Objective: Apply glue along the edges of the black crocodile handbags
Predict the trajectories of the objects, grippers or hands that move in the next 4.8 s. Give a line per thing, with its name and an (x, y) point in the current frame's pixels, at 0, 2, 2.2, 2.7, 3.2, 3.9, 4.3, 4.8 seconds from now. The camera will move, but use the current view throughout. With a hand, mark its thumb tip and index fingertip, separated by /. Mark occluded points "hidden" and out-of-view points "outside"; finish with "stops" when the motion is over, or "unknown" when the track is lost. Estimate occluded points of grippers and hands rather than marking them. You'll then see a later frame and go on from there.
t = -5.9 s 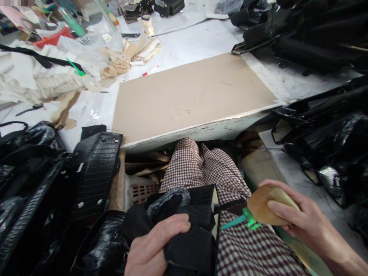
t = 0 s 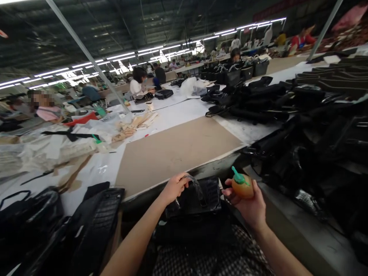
amber glue bottle with green nozzle: (243, 186) (220, 173) (219, 170) (244, 177) (269, 214) (251, 215) (251, 222) (258, 230)
black crocodile handbag: (195, 211) (223, 248) (222, 245) (190, 232) (188, 227) (190, 238) stops
left hand: (191, 179)/(192, 182) (220, 234)/(239, 219) (221, 229)/(241, 215) (189, 206)/(199, 207) (193, 192)/(199, 193) (196, 200)/(202, 198) stops
right hand: (253, 182)/(233, 181) (229, 164)/(222, 170) (226, 162)/(220, 167) (250, 173)/(241, 172) (269, 211)/(265, 197) (250, 217)/(247, 200) (249, 225)/(243, 205) (257, 233)/(252, 212)

